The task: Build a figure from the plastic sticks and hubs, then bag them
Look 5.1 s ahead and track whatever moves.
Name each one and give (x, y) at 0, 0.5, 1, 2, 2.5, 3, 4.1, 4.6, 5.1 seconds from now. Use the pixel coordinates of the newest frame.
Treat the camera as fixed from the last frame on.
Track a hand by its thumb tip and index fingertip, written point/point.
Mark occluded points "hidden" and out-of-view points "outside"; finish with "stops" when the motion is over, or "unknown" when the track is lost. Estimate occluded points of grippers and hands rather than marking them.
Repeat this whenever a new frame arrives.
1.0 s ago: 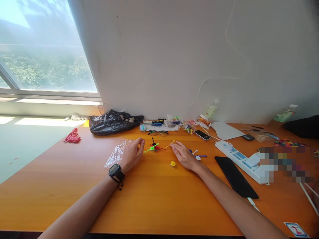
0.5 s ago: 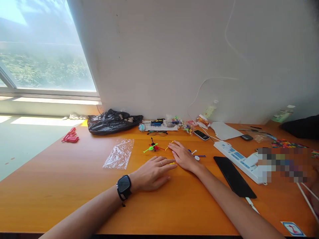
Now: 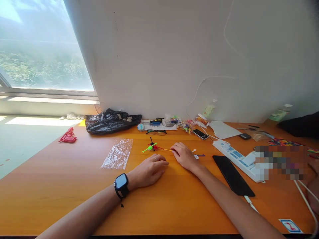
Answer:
yellow round hub: (166, 163) (160, 164) (158, 158) (157, 152) (158, 151) (158, 153) (160, 160) (162, 158) (159, 155)
yellow plastic stick: (168, 150) (173, 144) (173, 145) (168, 145) (170, 141) (166, 143) (161, 160) (160, 160) (159, 156)
left hand: (164, 171)/(170, 168) (161, 166)/(164, 162) (160, 159)/(158, 158) (160, 155)/(159, 149) (159, 154)/(160, 151) (161, 156)/(161, 151) (162, 160)/(162, 160) (163, 162)/(165, 157) (161, 159)/(162, 155)
right hand: (174, 150)/(170, 152) (176, 147)/(176, 149) (174, 148)/(173, 146) (171, 148)/(171, 142) (172, 146)/(172, 149) (172, 148)/(171, 145) (164, 161)/(162, 163) (166, 156)/(164, 157) (173, 147)/(171, 165)

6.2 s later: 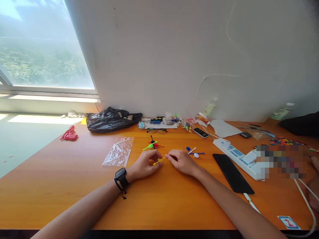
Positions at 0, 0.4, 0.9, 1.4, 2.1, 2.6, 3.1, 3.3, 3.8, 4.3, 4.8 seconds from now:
yellow round hub: (159, 161) (161, 164) hidden hidden hidden hidden (157, 154) (157, 154) (157, 154) hidden hidden
blue round hub: (188, 149) (188, 149) (188, 149) (179, 152) (167, 166) (166, 166) (166, 166) (166, 166) (164, 170) (163, 164) (161, 156)
blue plastic stick: (197, 153) (197, 153) (197, 153) (197, 153) (197, 153) (194, 154) (191, 155) (190, 153) (186, 146) (171, 147) (165, 150)
white plastic stick: (191, 151) (190, 152) (188, 153) (179, 154) (171, 166) (178, 150) stops
left hand: (161, 163)/(161, 160) (163, 168)/(166, 164) (157, 161)/(161, 162) (162, 167)/(166, 164) (164, 169)/(169, 170) (165, 171)/(170, 169) (164, 170)/(168, 170) (164, 170)/(168, 170) (165, 173)/(165, 171) (167, 169)/(165, 164) (165, 161)/(164, 157)
right hand: (167, 155)/(174, 162) (178, 147)/(176, 148) (192, 149)/(188, 148) (180, 153)/(179, 152) (174, 166)/(173, 166) (180, 149)/(179, 150) (192, 153)/(194, 154) (190, 157)/(191, 155) (186, 147)/(188, 148) (172, 149)/(170, 145) (170, 148)/(171, 157)

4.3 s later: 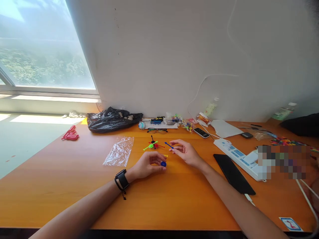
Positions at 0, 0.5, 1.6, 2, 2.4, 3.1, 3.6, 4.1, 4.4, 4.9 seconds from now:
blue round hub: (163, 164) (161, 156) (161, 156) (162, 157) (161, 156) (162, 165) hidden hidden hidden hidden
blue plastic stick: (171, 147) (166, 150) (162, 156) (162, 157) (159, 158) (166, 166) (165, 163) (159, 160) (155, 158) (155, 158)
white round hub: (197, 156) (197, 156) (197, 156) (197, 156) (197, 156) (197, 156) (195, 157) (162, 160) (161, 158) (159, 154)
white plastic stick: (180, 149) (180, 149) (180, 149) (180, 149) (180, 149) (180, 149) (180, 149) (180, 149) (180, 149) (175, 142)
left hand: (167, 169)/(165, 164) (166, 161)/(165, 157) (163, 158)/(163, 156) (163, 159)/(164, 157) (163, 159)/(163, 154) (164, 169)/(165, 167) (160, 161)/(164, 162) (164, 161)/(165, 159) (163, 159)/(166, 157) (164, 158)/(163, 153)
right hand: (172, 149)/(171, 145) (170, 148)/(172, 157) (166, 159)/(162, 159) (167, 159)/(162, 160) (168, 156)/(164, 157) (171, 151)/(168, 152) (196, 158)/(196, 158) (164, 165)/(160, 161) (183, 149)/(179, 145) (180, 145)/(179, 147)

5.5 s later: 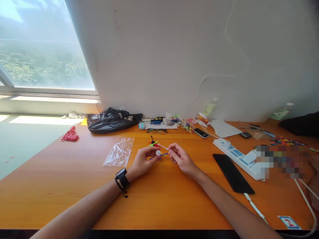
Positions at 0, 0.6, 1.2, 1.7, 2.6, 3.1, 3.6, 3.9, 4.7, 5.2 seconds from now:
white round hub: (158, 153) (160, 156) (161, 156) (161, 156) (162, 157) (163, 155) (162, 155) (162, 152) (165, 158) (174, 150)
white plastic stick: (165, 147) (164, 156) (164, 156) (163, 156) (164, 157) (164, 155) (162, 155) (162, 152) (165, 158) (175, 150)
left hand: (163, 156)/(163, 152) (163, 159)/(164, 157) (163, 159)/(164, 158) (163, 158)/(165, 158) (163, 159)/(167, 158) (165, 160)/(166, 154) (162, 158)/(164, 153) (161, 156)/(163, 152) (164, 161)/(167, 157) (145, 142)/(140, 135)
right hand: (169, 150)/(169, 152) (164, 158)/(164, 158) (166, 159)/(164, 159) (167, 159)/(164, 159) (166, 159)/(164, 159) (168, 155)/(167, 157) (171, 151)/(166, 146) (177, 145)/(180, 167) (164, 158)/(163, 158) (171, 147)/(174, 149)

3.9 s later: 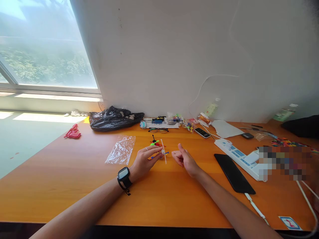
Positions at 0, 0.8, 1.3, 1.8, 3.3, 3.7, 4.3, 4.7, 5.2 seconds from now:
white round hub: (163, 151) (166, 157) (175, 149) (180, 149) (180, 146) stops
white plastic stick: (163, 151) (166, 157) (176, 149) (179, 148) (181, 145) stops
clear plastic bag: (121, 150) (121, 150) (121, 150) (117, 152) (173, 130) (156, 131) (167, 132) (169, 129) (169, 128)
left hand: (162, 155)/(164, 152) (165, 160)/(168, 156) (146, 141)/(141, 134) (138, 141)/(133, 133) (162, 126)/(159, 130) (153, 120)/(152, 122) (157, 133)/(156, 136) (160, 132)/(160, 136) (160, 131)/(158, 133)
right hand: (179, 144)/(180, 166) (165, 157)/(164, 157) (173, 147)/(175, 148) (179, 149)/(180, 148) (164, 117)/(159, 121) (153, 123)/(145, 123) (159, 138)/(144, 129) (164, 138)/(147, 128) (166, 139)/(150, 124)

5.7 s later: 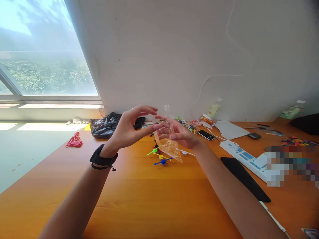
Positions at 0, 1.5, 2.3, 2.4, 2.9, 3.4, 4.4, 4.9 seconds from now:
blue round hub: (163, 161) (163, 161) (163, 161) (163, 161) (163, 161) (163, 162) (178, 129) (164, 138)
blue plastic stick: (163, 161) (163, 161) (163, 161) (163, 161) (163, 161) (163, 162) (179, 130) (164, 137)
white round hub: (184, 153) (182, 141) (161, 136) (160, 136) hidden hidden hidden hidden
white plastic stick: (185, 153) (181, 141) (161, 137) (160, 137) hidden hidden hidden hidden
clear plastic bag: (167, 136) (141, 140) (156, 135) (155, 135) (157, 132) (157, 132) (155, 130) (160, 136)
left hand: (159, 125)/(157, 115) (153, 145)/(153, 134) (158, 145)/(159, 130) (158, 144)/(159, 129) (154, 140)/(155, 128) (154, 141)/(157, 128) (152, 139)/(154, 126) (160, 145)/(161, 128)
right hand: (168, 138)/(156, 117) (185, 143)/(188, 144) (171, 134)/(165, 138) (171, 135)/(164, 138) (176, 124)/(174, 128) (173, 160)/(172, 158) (194, 130)/(196, 130) (175, 134)/(175, 138)

